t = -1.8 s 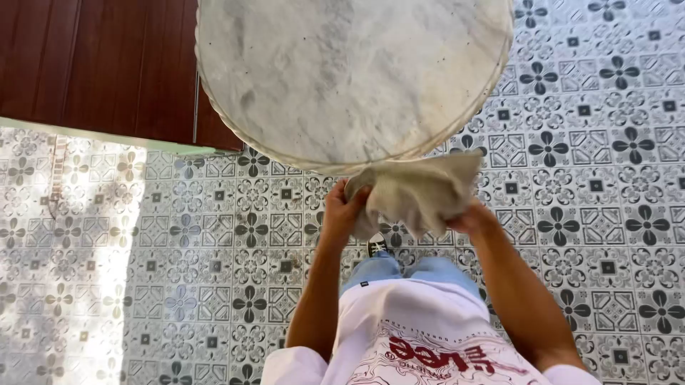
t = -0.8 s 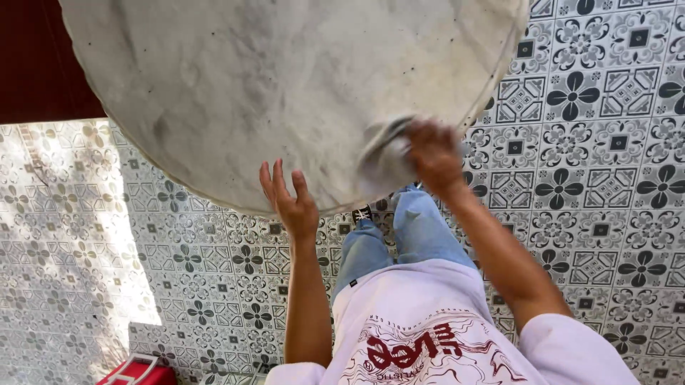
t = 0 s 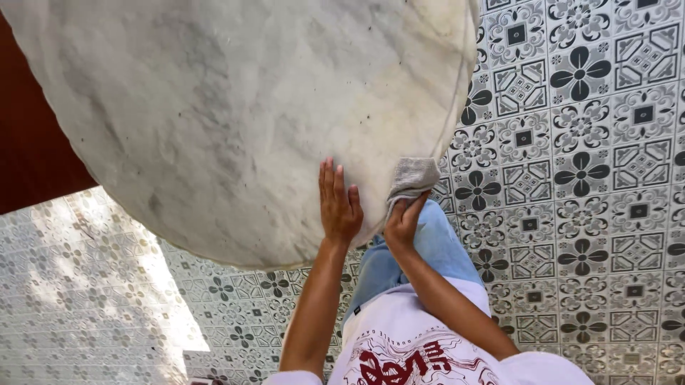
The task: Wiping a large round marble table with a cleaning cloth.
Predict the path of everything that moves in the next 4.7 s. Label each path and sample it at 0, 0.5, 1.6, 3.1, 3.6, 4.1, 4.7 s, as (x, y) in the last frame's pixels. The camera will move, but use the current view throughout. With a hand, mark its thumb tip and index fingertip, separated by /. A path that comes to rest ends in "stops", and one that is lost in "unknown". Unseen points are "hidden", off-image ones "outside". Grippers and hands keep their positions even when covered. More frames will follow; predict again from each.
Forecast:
grey cleaning cloth: (413, 179) (475, 35) (419, 159) (283, 228) (542, 75) (427, 58) (466, 13)
left hand: (353, 186)/(341, 164) (354, 182)/(343, 160) (335, 187)/(337, 167) (212, 251)/(196, 246) (292, 192)/(268, 179) (358, 130)/(353, 106) (341, 126)/(343, 101)
right hand: (398, 198)/(426, 184) (470, 62)/(485, 39) (436, 160)/(426, 125) (285, 261)/(264, 242) (577, 41)/(563, 38) (405, 103)/(416, 71) (475, 33)/(467, 31)

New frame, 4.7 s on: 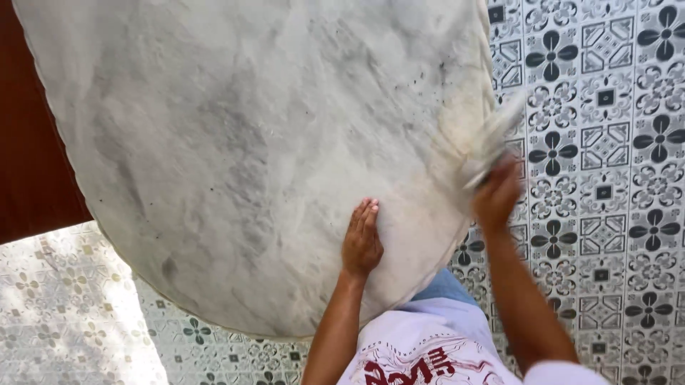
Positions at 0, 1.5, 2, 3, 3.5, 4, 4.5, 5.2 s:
grey cleaning cloth: (488, 148) (461, 140) (426, 163) (239, 345) (175, 297) (201, 279) (96, 260) (142, 272)
left hand: (373, 224)/(378, 205) (363, 224)/(368, 204) (348, 260)/(336, 244) (209, 383)/(190, 378) (154, 352)/(138, 340) (74, 324)/(64, 308) (29, 317)/(22, 299) (55, 287)/(42, 269)
right hand: (497, 167)/(487, 159) (463, 171)/(475, 148) (428, 193)/(433, 171) (253, 355)/(230, 353) (181, 314)/(162, 306) (203, 279)/(209, 259) (109, 269)/(110, 263) (98, 272)/(95, 251)

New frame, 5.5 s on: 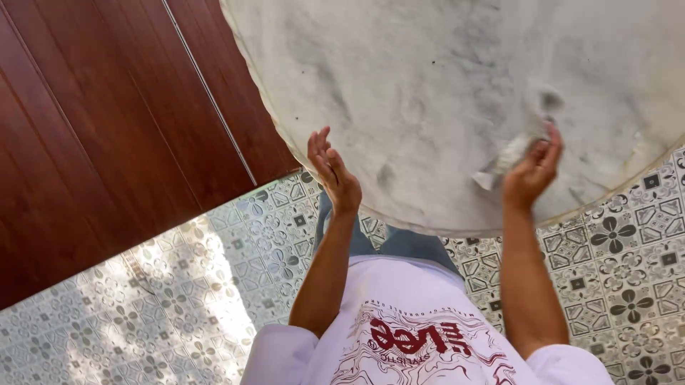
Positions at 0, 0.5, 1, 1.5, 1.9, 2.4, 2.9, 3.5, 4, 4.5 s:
grey cleaning cloth: (521, 144) (342, 58) (303, 121) (231, 29) (431, 149) (456, 32) outside (539, 138) outside outside
left hand: (330, 151)/(314, 132) (199, 147)/(186, 128) (171, 102)/(163, 78) (182, 105)/(173, 88) (237, 105)/(232, 87) (186, 22)/(180, 2) outside outside outside outside
right hand: (543, 140)/(549, 118) (342, 83)/(343, 58) (297, 156)/(297, 131) (232, 57)/(227, 40) (436, 163)/(453, 145) (429, 61)/(442, 46) (211, 1)/outside (526, 130)/(552, 139) outside outside

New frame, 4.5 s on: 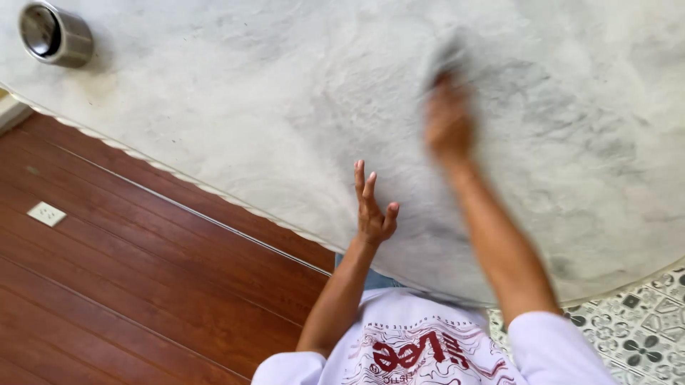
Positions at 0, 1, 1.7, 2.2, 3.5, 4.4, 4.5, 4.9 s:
grey cleaning cloth: (447, 64) (238, 173) (244, 195) (312, 176) (285, 66) (218, 5) (142, 27) (148, 69)
steel ashtray with half-open lid: (56, 35) (56, 35) hidden hidden (61, 34) (8, 71) (7, 84) outside
left hand: (396, 200)/(375, 173) (211, 229)/(186, 199) (138, 238)/(121, 223) (163, 227)/(147, 205) (72, 37)/outside outside outside outside
right hand: (431, 103)/(440, 77) (256, 198)/(237, 189) (251, 217)/(229, 212) (339, 187)/(334, 158) (287, 89)/(295, 63) (214, 43)/(217, 25) (144, 63)/(138, 44) (173, 74)/(163, 54)

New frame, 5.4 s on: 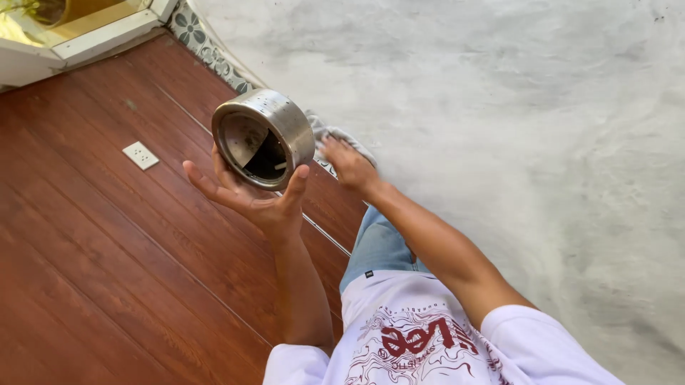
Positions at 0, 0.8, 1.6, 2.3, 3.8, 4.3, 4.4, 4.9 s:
grey cleaning cloth: (334, 139) (325, 126) (262, 81) (667, 125) outside outside outside outside
steel ashtray with half-open lid: (263, 140) (279, 159) (281, 152) (417, 101) (651, 215) (631, 177) (634, 187) (604, 151)
left hand: (304, 161)/(187, 168) (278, 152)/(186, 165) (264, 142)/(184, 153) (663, 103)/(603, 39) outside outside outside outside
right hand: (332, 160)/(318, 146) (322, 149)/(304, 137) (266, 103)/(254, 92) outside/(684, 134) outside outside outside outside

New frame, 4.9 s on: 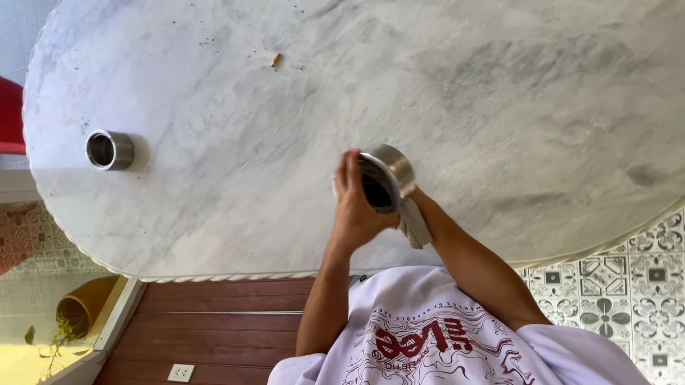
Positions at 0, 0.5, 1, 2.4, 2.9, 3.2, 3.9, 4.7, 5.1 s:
grey cleaning cloth: (413, 222) (367, 190) (533, 146) outside outside outside outside outside (591, 4)
steel ashtray with half-open lid: (383, 179) (306, 172) (311, 164) (309, 171) stops
left hand: (395, 216)/(356, 149) (341, 184)/(286, 159) (334, 175)/(289, 149) (476, 164)/(451, 134) (656, 137)/(643, 104) outside/(684, 87) outside outside (610, 134)/(574, 141)
right hand: (379, 168)/(370, 189) (356, 205)/(348, 192) (524, 150)/(522, 150) (660, 180)/outside (670, 181)/outside outside outside outside (631, 28)/outside

